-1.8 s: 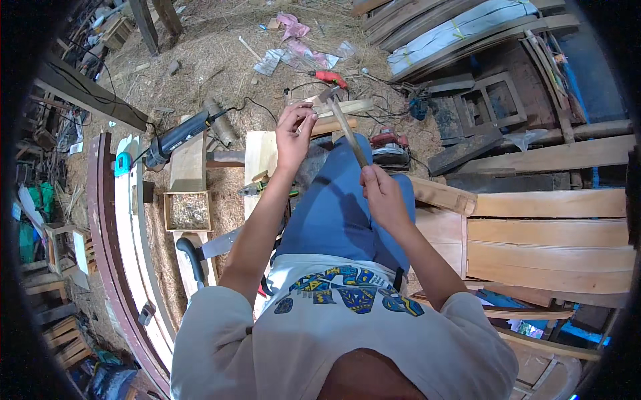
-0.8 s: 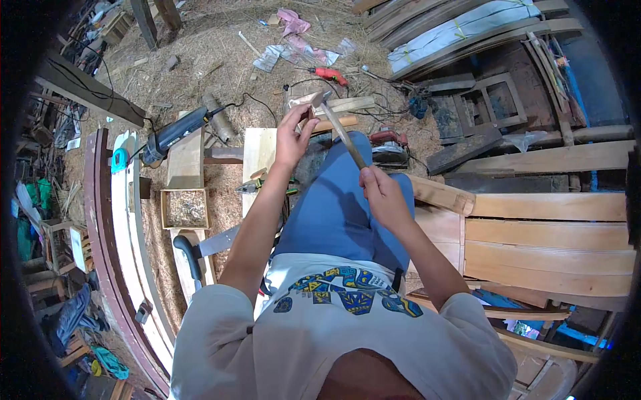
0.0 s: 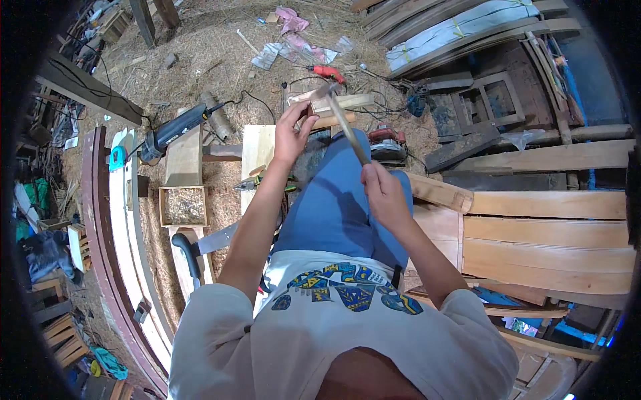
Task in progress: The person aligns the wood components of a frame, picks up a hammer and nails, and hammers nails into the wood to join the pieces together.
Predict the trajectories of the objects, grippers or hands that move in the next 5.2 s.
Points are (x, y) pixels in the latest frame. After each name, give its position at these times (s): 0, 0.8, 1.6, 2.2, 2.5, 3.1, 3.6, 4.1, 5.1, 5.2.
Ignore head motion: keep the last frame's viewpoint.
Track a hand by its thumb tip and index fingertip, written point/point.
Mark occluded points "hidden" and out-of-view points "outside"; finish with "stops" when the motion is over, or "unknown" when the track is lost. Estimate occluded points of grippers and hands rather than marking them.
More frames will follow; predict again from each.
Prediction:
hammer with wooden handle: (348, 128) (327, 142) (328, 142) (345, 136) (343, 136) (344, 134) (349, 126) (337, 139) (353, 127) (354, 130)
right hand: (365, 165)/(364, 178) (352, 173)/(361, 178) (352, 171)/(364, 177) (361, 165)/(355, 186) (360, 164)/(353, 185) (360, 166)/(353, 186) (363, 164)/(359, 182) stops

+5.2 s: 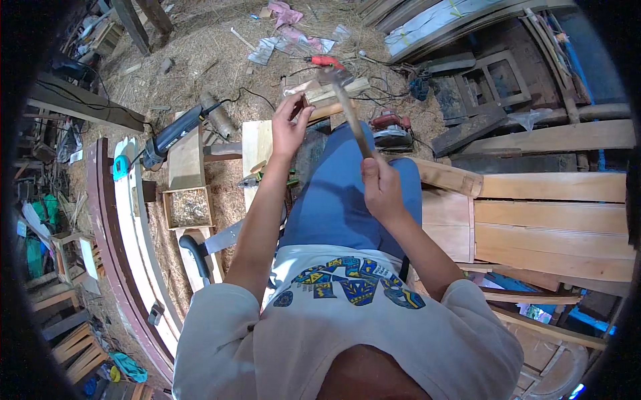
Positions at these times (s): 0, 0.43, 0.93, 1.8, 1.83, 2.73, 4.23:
hammer with wooden handle: (352, 118) (335, 127) (346, 121) (335, 127) (335, 127) (346, 124) (349, 107)

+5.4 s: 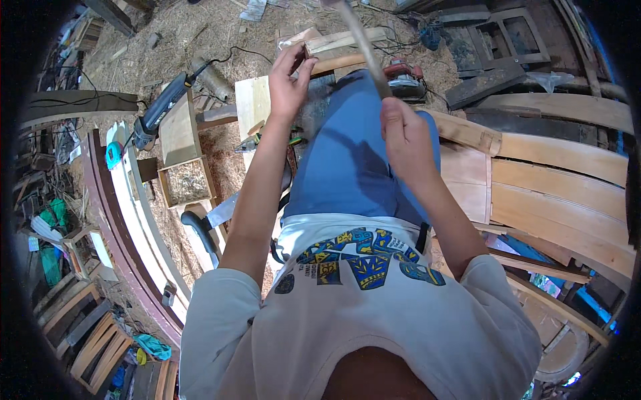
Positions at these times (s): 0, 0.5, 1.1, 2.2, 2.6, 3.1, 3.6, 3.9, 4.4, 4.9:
hammer with wooden handle: (365, 47) (344, 67) (445, 72) (454, 58) (425, 36) (422, 40) (414, 44) (408, 44) (407, 50) (414, 43)
three-sided wooden frame: (322, 54) (324, 52) (282, 62) (316, 88) (336, 109) (331, 123) (331, 131) (331, 131) (336, 133) (339, 133)
left hand: (314, 58)/(303, 44) (313, 57)/(304, 44) (267, 25)/(280, 29) (329, 48)/(321, 50) (361, 68)/(350, 65) (348, 70)/(354, 93) (348, 68)/(358, 95) (345, 72)/(354, 103) (357, 86)/(351, 116) (361, 87)/(353, 116)
right hand: (381, 100)/(381, 118) (367, 98)/(373, 116) (448, 117)/(433, 141) (436, 99)/(433, 104) (403, 94)/(410, 85) (404, 99)/(410, 95) (403, 105)/(411, 103) (399, 108)/(405, 95) (397, 117)/(418, 118) (400, 114)/(417, 113)

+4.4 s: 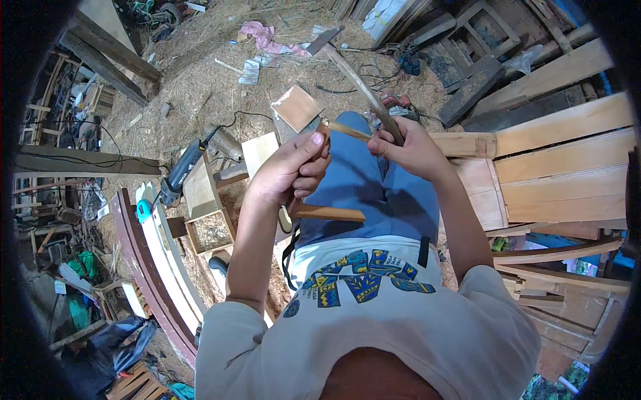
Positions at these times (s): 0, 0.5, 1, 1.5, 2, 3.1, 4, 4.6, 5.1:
hammer with wooden handle: (361, 85) (362, 78) (411, 56) (371, 97) (379, 112) (371, 92) (319, 104) (323, 85) (323, 107)
three-sided wooden frame: (316, 168) (316, 167) (313, 140) (293, 138) (310, 143) (306, 98) (310, 97) stops
left hand: (315, 127)/(320, 151) (318, 127)/(321, 151) (303, 111)/(318, 117) (285, 138)/(300, 125) (287, 114)/(306, 143) (293, 96)/(291, 85) (301, 97)/(296, 87) (299, 97)/(297, 90) (305, 96)/(298, 87)
right hand: (367, 144)/(387, 139) (366, 140)/(383, 136) (409, 114)/(412, 112) (373, 158)/(393, 161) (381, 177)/(401, 178) (374, 134)/(379, 151) (343, 127)/(354, 151) (349, 118)/(358, 146) (346, 129)/(359, 152)

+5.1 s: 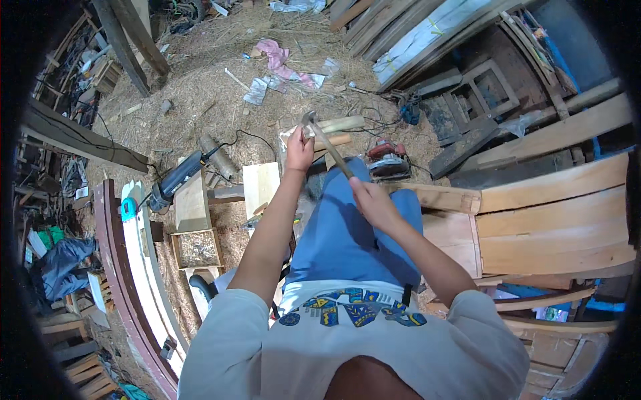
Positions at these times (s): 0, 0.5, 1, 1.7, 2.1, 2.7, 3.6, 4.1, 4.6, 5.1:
hammer with wooden handle: (333, 151) (338, 127) (343, 129) (337, 123) (343, 136) (336, 135) (406, 139) (398, 148) (398, 151) (438, 116)
three-sided wooden frame: (319, 135) (318, 135) (315, 134) (317, 133) (317, 133) (316, 133) (309, 135) (296, 132) (298, 138) (304, 142)
left hand: (311, 133)/(306, 123) (307, 133)/(301, 121) (307, 134)/(302, 125) (306, 134)/(303, 127) (306, 135)/(304, 121) (307, 134)/(302, 124) (302, 119)/(301, 123) (276, 108)/(287, 117) (260, 113)/(275, 120) (265, 118)/(285, 124)
right hand: (351, 176)/(358, 200) (360, 170)/(363, 196) (361, 171)/(363, 195) (355, 167)/(358, 191) (361, 175)/(360, 198) (357, 175)/(362, 199) (414, 171)/(407, 198) (405, 182)/(396, 209) (393, 188)/(390, 207) (389, 153)/(389, 142)

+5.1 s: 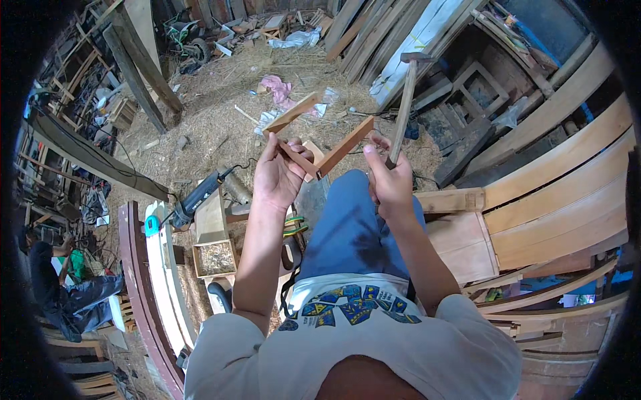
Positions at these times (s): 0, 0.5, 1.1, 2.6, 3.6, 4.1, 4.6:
hammer with wooden handle: (405, 110) (400, 125) (397, 133) (382, 121) (426, 129) (408, 133) (407, 133)
three-sided wooden frame: (302, 148) (292, 148) (286, 146) (321, 182) (345, 145) (328, 126) (335, 125)
left hand: (271, 131)/(286, 134) (262, 133)/(282, 136) (257, 130)/(273, 136) (329, 176)/(331, 158) (304, 156)/(309, 144) (282, 141)/(296, 139) (287, 149)/(307, 154)
right hand: (368, 146)/(371, 140) (375, 165)/(375, 162) (373, 171)/(376, 165) (359, 173)/(383, 172) (385, 152)/(399, 161) (380, 164)/(390, 165) (377, 166)/(384, 163)

